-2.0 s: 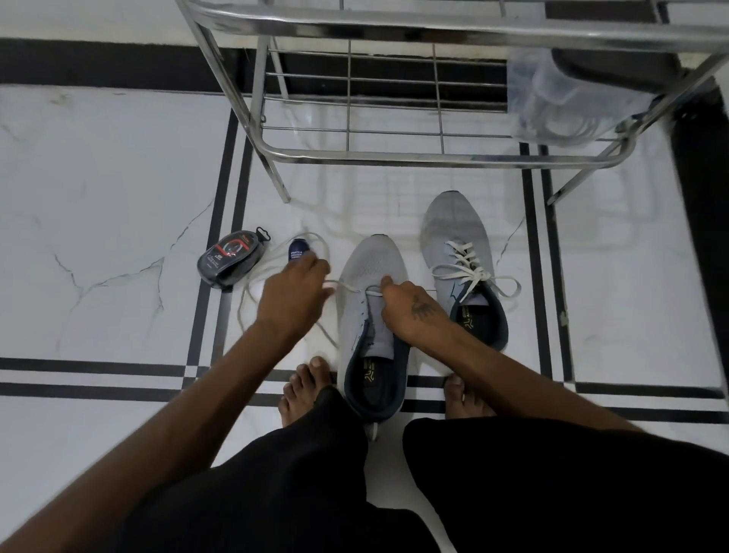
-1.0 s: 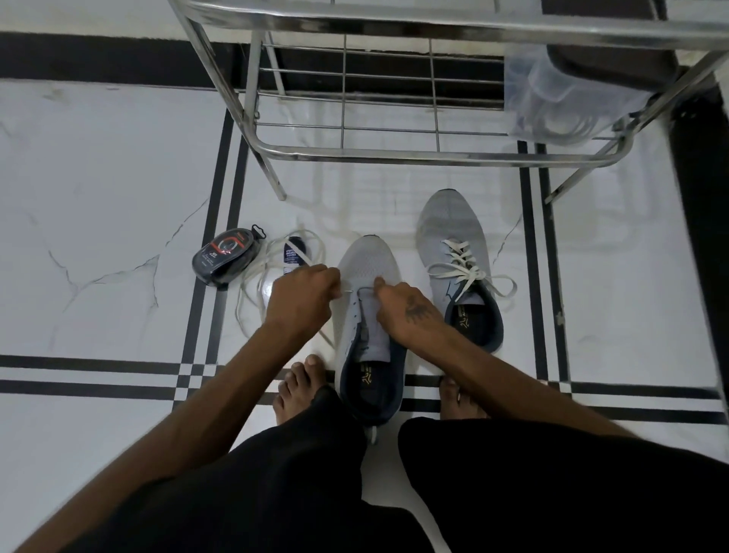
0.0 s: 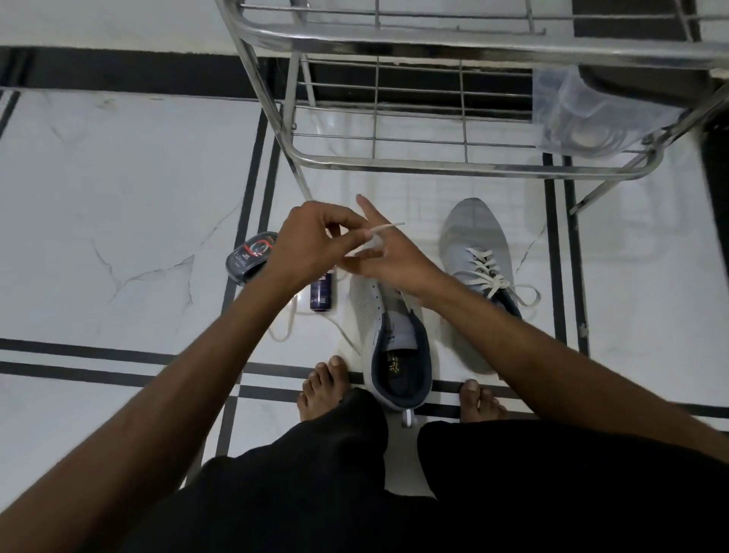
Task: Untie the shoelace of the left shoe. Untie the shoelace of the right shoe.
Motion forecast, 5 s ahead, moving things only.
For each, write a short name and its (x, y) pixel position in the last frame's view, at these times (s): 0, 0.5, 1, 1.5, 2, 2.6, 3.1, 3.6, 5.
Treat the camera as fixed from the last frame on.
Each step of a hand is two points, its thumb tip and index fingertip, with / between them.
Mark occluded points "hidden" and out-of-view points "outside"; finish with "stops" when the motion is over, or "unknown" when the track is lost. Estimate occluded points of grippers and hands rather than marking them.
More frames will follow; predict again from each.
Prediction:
gray sneaker: (392, 325) (392, 325) (392, 325) (392, 325) (395, 319) (374, 301) (388, 293) stops
gray sneaker: (480, 277) (480, 277) (480, 277) (480, 277) (480, 277) (480, 277) (480, 277) (480, 277) (463, 297)
white shoelace: (333, 260) (299, 265) (299, 269) (389, 230) (648, 271) (518, 282) (565, 291) (591, 330) (699, 354)
white shoelace: (491, 277) (491, 277) (491, 277) (491, 277) (491, 277) (491, 277) (491, 277) (491, 277) (458, 275)
left hand: (369, 232)/(373, 230) (299, 314)/(279, 278) (274, 306)/(271, 308) (387, 228)/(384, 212) (399, 345)/(395, 295) (369, 321)/(366, 288) (386, 312)/(413, 285) (453, 305)/(456, 263) (372, 171)/(373, 173)
right hand: (336, 263)/(344, 210) (358, 247)/(354, 256) (333, 288)/(331, 267) (384, 232)/(373, 230) (602, 282)/(584, 263) (491, 297)/(480, 300) (549, 293)/(545, 307) (542, 354)/(545, 338) (458, 317)/(464, 282)

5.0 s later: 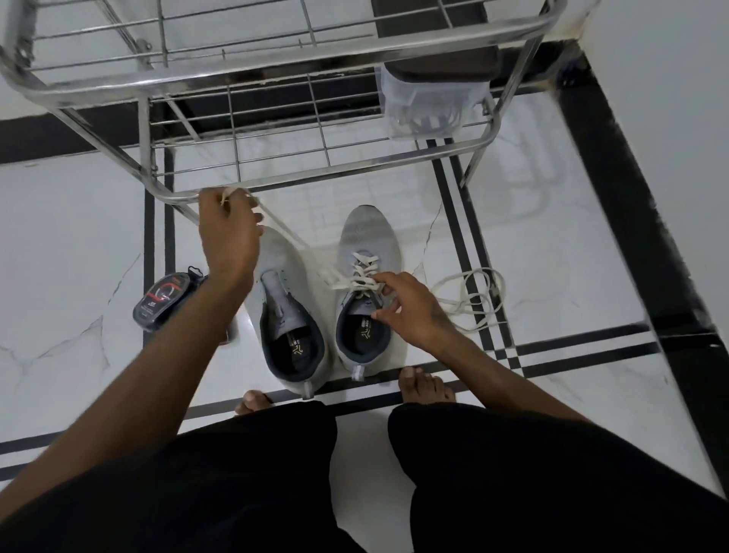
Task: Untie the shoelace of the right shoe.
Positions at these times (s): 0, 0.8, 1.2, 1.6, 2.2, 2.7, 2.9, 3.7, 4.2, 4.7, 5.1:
white shoelace: (347, 274) (375, 280) (370, 282) (372, 290) (372, 288) (377, 275) (388, 276) (368, 287) (370, 278) (364, 286) (376, 281)
left hand: (237, 196)/(243, 197) (358, 301)/(359, 286) (360, 285)/(352, 286) (370, 316)/(364, 306) (347, 295)/(336, 300) (366, 288)/(358, 281) (373, 288)/(374, 276) (285, 272)/(282, 236) (368, 298)/(369, 294) (344, 282)/(339, 289) (367, 302)/(362, 299)
right hand: (372, 311)/(371, 276) (442, 268)/(455, 246) (371, 300)/(375, 294) (391, 300)/(384, 299) (395, 294)/(392, 299) (390, 269)/(386, 258) (406, 262)/(409, 237) (422, 288)/(446, 255) (372, 312)/(385, 291) (391, 309)/(396, 296) (396, 310)/(402, 306)

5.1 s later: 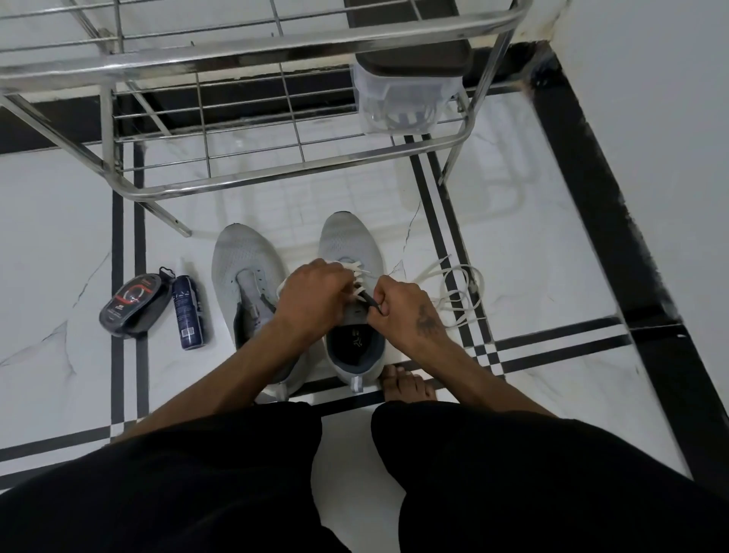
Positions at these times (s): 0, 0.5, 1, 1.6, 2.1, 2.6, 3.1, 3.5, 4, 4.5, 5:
gray sneaker: (352, 300) (354, 301) (354, 301) (359, 301) (361, 305) (353, 307) (363, 307) (364, 306) (365, 307) stops
left hand: (346, 300)/(340, 297) (361, 299)/(356, 289) (363, 311)/(356, 291) (364, 301)/(352, 297) (355, 298)/(340, 275) (335, 318)/(322, 325) (351, 320)/(342, 328) (352, 322)/(343, 325) (349, 322)/(340, 329) (360, 301)/(351, 295) (310, 266)/(304, 274)
right hand: (375, 308)/(381, 304) (377, 310)/(382, 305) (375, 311)/(380, 305) (381, 315)/(384, 309) (382, 315)/(387, 308) (356, 297)/(361, 302) (361, 302)/(365, 301) (362, 311)/(361, 297) (357, 316)/(363, 312) (383, 294)/(395, 265) (393, 312)/(395, 302)

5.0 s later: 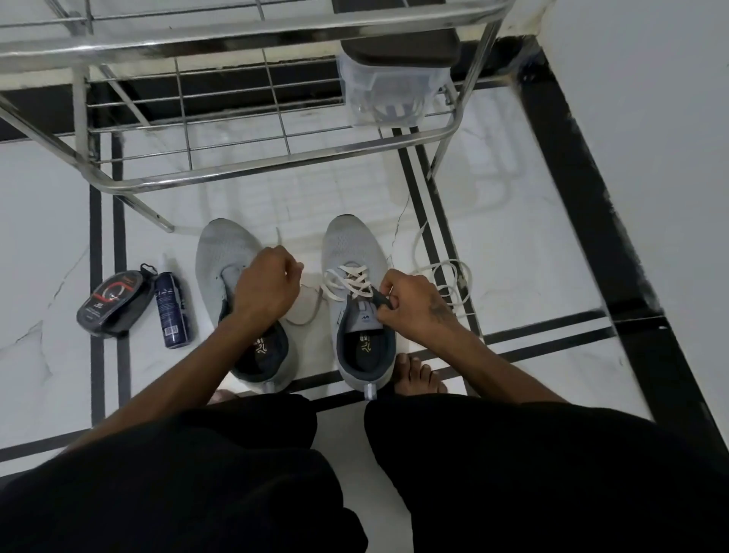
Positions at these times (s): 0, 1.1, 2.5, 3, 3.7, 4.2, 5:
left hand: (298, 262)/(291, 269) (290, 264)/(279, 264) (342, 315)/(335, 286) (342, 318)/(335, 286) (338, 317)/(335, 288) (341, 316)/(337, 288) (362, 290)/(353, 282)
right hand: (382, 308)/(384, 298) (382, 311)/(384, 304) (347, 306)/(351, 298) (341, 303)/(344, 288) (411, 262)/(413, 260) (431, 258)/(435, 263) (375, 320)/(377, 307)

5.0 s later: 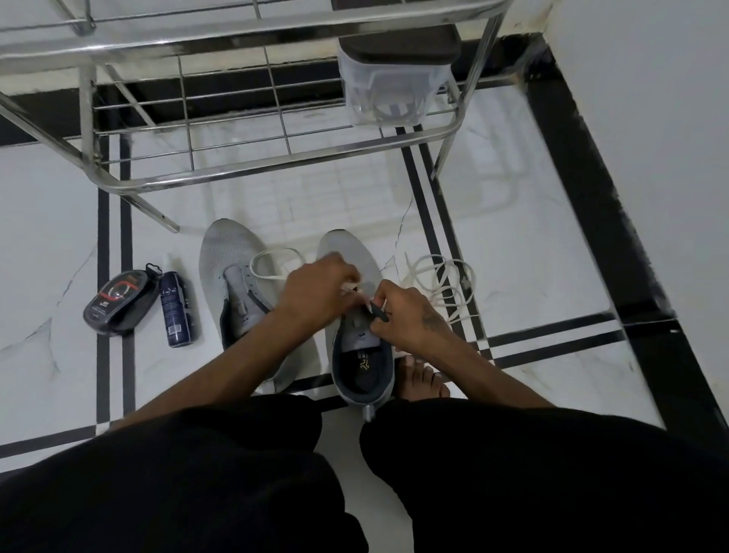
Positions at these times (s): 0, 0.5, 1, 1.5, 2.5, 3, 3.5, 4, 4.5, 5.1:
white shoelace: (353, 288) (348, 291) (341, 290) (336, 289) (341, 289) (347, 293) (345, 295) (349, 296) (366, 291) (358, 289)
left hand: (363, 290)/(354, 282) (338, 290)/(334, 266) (311, 272)/(302, 260) (291, 274)/(282, 270) (350, 317)/(339, 288) (341, 322)/(335, 290) (341, 322)/(334, 290) (341, 322)/(335, 291) (348, 295)/(351, 282) (326, 265)/(328, 260)
right hand: (375, 321)/(378, 308) (380, 322)/(384, 307) (382, 321)/(385, 308) (385, 321)/(387, 310) (359, 299)/(364, 302) (354, 310)/(362, 307) (352, 308)/(359, 302) (354, 307)/(362, 301) (400, 280)/(417, 254) (379, 316)/(390, 307)

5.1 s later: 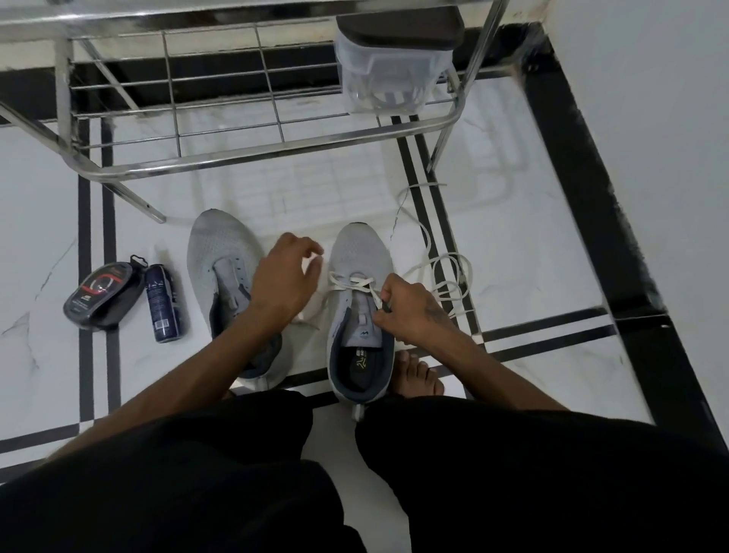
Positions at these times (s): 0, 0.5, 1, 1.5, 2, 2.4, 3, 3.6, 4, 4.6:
white shoelace: (353, 284) (340, 282) (337, 282) (344, 284) (352, 288) (359, 284) (300, 262) (348, 273) (322, 269) (329, 278)
left hand: (321, 259)/(322, 253) (289, 251)/(286, 251) (297, 259)/(291, 261) (312, 261)/(305, 261) (332, 273)/(329, 272) (358, 290)/(358, 263) (360, 319)/(337, 284) (345, 309)/(333, 273) (343, 315)/(332, 280) (341, 315)/(325, 285)
right hand: (375, 312)/(385, 302) (381, 310)/(389, 303) (378, 312)/(385, 304) (377, 310)/(386, 304) (375, 310)/(383, 305) (375, 311)/(384, 305) (337, 286)/(343, 282) (404, 256)/(409, 261) (355, 286)/(363, 276) (357, 297)/(359, 287)

